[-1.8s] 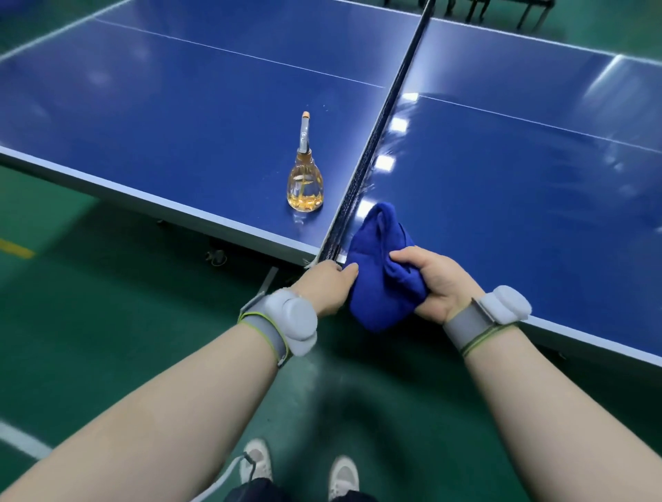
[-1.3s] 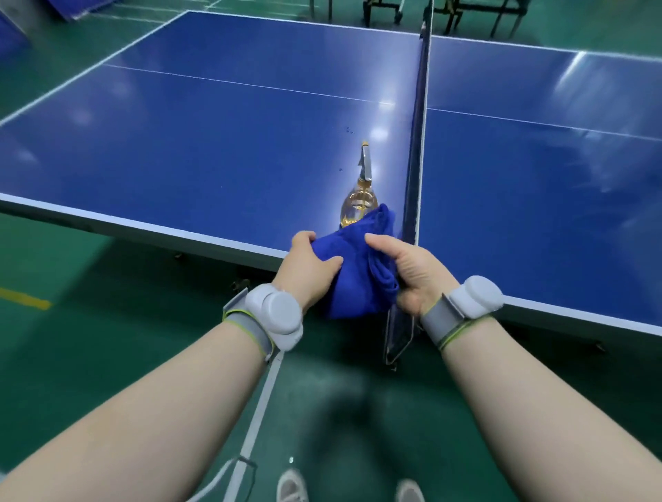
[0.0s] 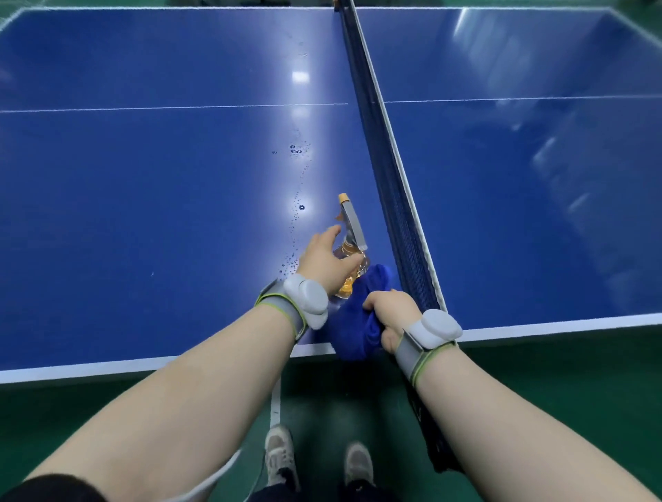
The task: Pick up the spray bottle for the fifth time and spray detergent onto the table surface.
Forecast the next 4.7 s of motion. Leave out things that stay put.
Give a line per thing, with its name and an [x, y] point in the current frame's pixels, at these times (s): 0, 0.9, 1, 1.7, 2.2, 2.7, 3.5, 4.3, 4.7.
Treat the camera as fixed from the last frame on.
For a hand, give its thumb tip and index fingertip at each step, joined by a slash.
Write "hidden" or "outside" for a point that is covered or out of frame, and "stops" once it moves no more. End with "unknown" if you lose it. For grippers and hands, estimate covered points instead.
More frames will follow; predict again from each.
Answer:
clear amber spray bottle: [352, 257] [307, 237] [304, 234] [319, 224] [280, 219] [201, 228] [130, 251] [235, 331] [175, 337]
blue cloth: [361, 316] [344, 311] stops
left hand: [362, 254]/[341, 224] [309, 214]/[310, 214] [307, 213]/[309, 211] [313, 174]/[301, 182] [265, 144]/[274, 182] [173, 164]/[196, 206] [107, 198]/[138, 238] [222, 309]/[242, 314] [174, 338]/[190, 319]
right hand: [357, 302]/[367, 299] [288, 249]/[321, 209] [273, 235]/[303, 195] [316, 174]/[320, 168] [267, 168]/[268, 165] [180, 180]/[178, 171] [113, 201]/[118, 191] [237, 276]/[239, 267] [144, 285]/[156, 273]

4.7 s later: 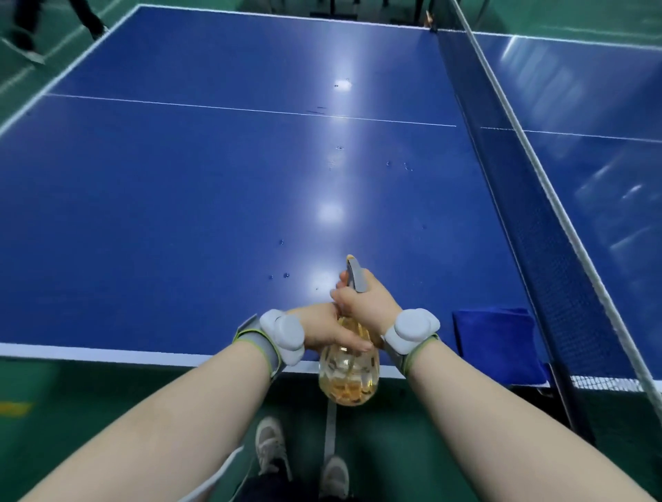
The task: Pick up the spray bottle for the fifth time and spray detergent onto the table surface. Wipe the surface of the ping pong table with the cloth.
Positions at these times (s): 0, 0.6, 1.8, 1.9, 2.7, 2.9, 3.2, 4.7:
clear amber spray bottle: [350, 347] [220, 256] [213, 216] stops
blue cloth: [500, 347] [500, 347] [500, 347] [500, 347] [506, 344] [513, 327] [524, 313] [359, 339]
left hand: [372, 351]/[368, 331] [234, 254]/[229, 249] [276, 244]/[275, 255] [301, 251]/[304, 258] [392, 299]/[387, 296] [392, 295]/[386, 291] [390, 288]/[383, 283] [290, 323]/[287, 317]
right hand: [330, 293]/[335, 281] [214, 248]/[246, 232] [294, 236]/[304, 234] [319, 245]/[327, 242] [475, 334]/[466, 320] [485, 317]/[485, 291] [498, 296]/[507, 277] [326, 349]/[339, 310]

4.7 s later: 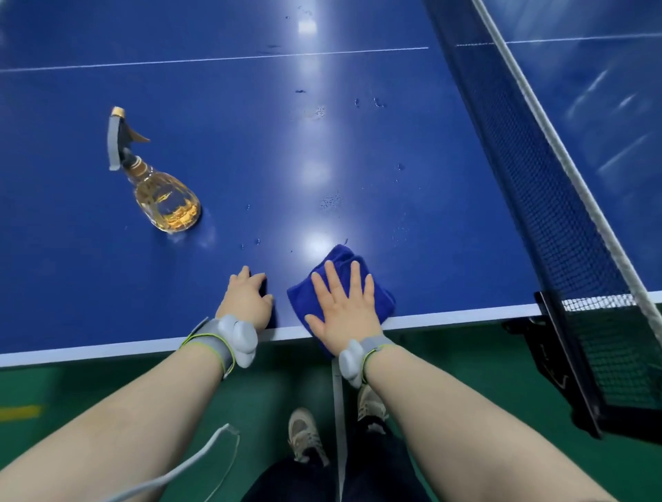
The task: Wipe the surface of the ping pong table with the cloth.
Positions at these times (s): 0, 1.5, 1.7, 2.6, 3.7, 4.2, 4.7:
blue cloth: [341, 298] [387, 260] [438, 259] [417, 202] [376, 174] [451, 151] [331, 163]
left hand: [266, 293]/[263, 287] [214, 281]/[224, 282] [220, 274]/[228, 274] [297, 220]/[297, 201] [286, 200]/[292, 186] [282, 196]/[290, 194] [284, 167]/[287, 166]
right hand: [308, 313]/[317, 272] [364, 257]/[388, 230] [414, 244]/[447, 230] [388, 213]/[404, 185] [348, 201]/[347, 170] [424, 158]/[447, 141] [308, 190]/[311, 160]

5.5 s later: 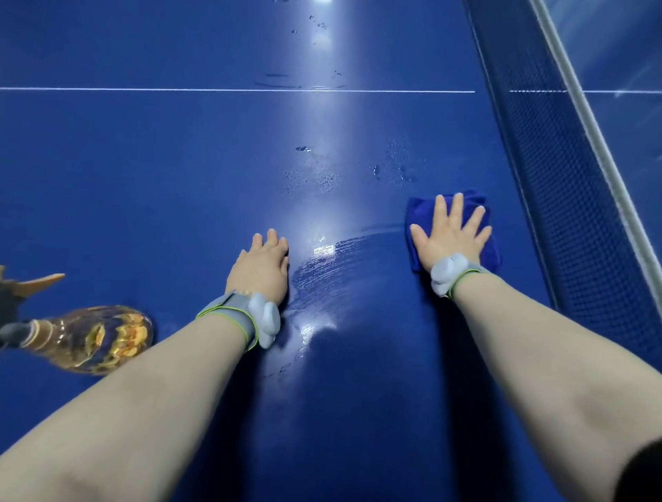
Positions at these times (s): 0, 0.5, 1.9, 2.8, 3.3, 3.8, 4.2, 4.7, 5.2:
blue cloth: [452, 234] [385, 227] [478, 159] [426, 137] [436, 114] [433, 109] [388, 104] [371, 105] [274, 129]
left hand: [280, 254]/[281, 244] [277, 241]/[277, 247] [322, 178]/[316, 186] [316, 148]/[307, 161] [306, 152]/[297, 158] [306, 150]/[294, 152] [307, 150]/[296, 152] [259, 167]/[239, 151] [253, 175]/[233, 157]
right hand: [415, 226]/[444, 199] [352, 239]/[360, 199] [445, 159]/[464, 132] [397, 143]/[407, 112] [405, 113]/[425, 87] [404, 110]/[420, 85] [358, 108]/[373, 80] [339, 109]/[353, 83] [247, 143]/[242, 112]

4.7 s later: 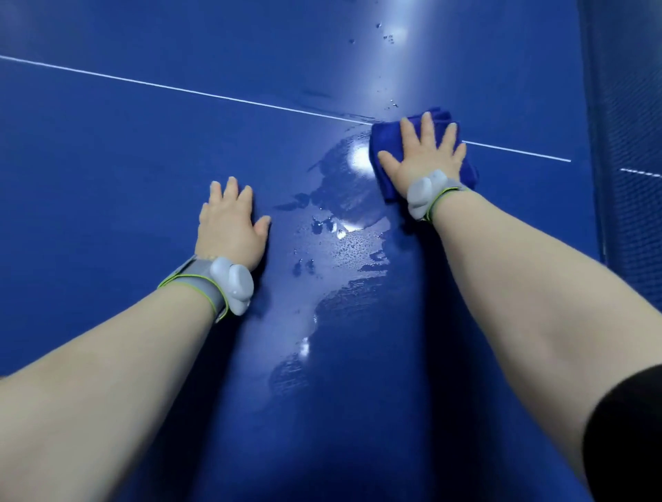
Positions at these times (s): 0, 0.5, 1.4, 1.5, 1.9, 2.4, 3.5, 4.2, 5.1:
blue cloth: [422, 155] [294, 166] [275, 218] [264, 228] [393, 225] [242, 306] [365, 380] [229, 452] outside
left hand: [263, 215]/[244, 189] [253, 222]/[235, 193] [240, 275]/[207, 228] [239, 284]/[204, 236] [227, 319]/[197, 259] [194, 378]/[169, 294] [183, 410]/[169, 328] outside/[91, 445] outside/[95, 444]
right hand: [381, 155]/[405, 122] [257, 178]/[260, 137] [232, 236]/[244, 189] [223, 249]/[232, 200] [351, 221]/[381, 186] [198, 325]/[214, 269] [318, 372]/[359, 327] [172, 472]/[196, 400] outside/[129, 470]

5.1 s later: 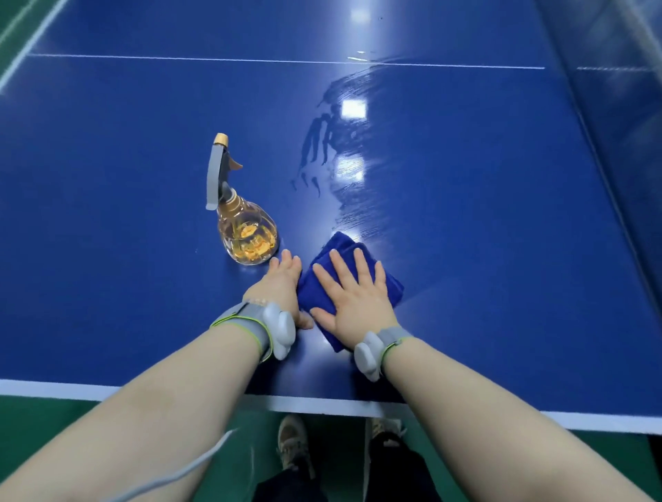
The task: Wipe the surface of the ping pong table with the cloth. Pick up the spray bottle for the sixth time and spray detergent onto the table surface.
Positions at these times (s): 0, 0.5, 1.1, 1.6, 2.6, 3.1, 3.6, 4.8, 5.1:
clear amber spray bottle: [241, 217] [241, 217] [241, 217] [241, 217] [241, 217] [241, 217] [242, 219] [208, 215] [133, 231]
blue cloth: [349, 289] [449, 294] [389, 326] [385, 344] [346, 347] [370, 312] [340, 284] [343, 271] [343, 271]
left hand: [309, 323]/[295, 253] [300, 333]/[293, 255] [271, 360]/[282, 278] [261, 365]/[271, 286] [246, 348]/[260, 291] [234, 270]/[205, 220] [243, 198]/[240, 186] [193, 211]/[196, 171] [117, 235]/[135, 208]
right hand: [315, 308]/[320, 265] [406, 275]/[447, 257] [345, 331]/[370, 292] [334, 341]/[375, 313] [291, 354]/[332, 322] [323, 313]/[352, 278] [285, 286]/[322, 249] [201, 153]/[202, 159] [100, 165]/[117, 169]

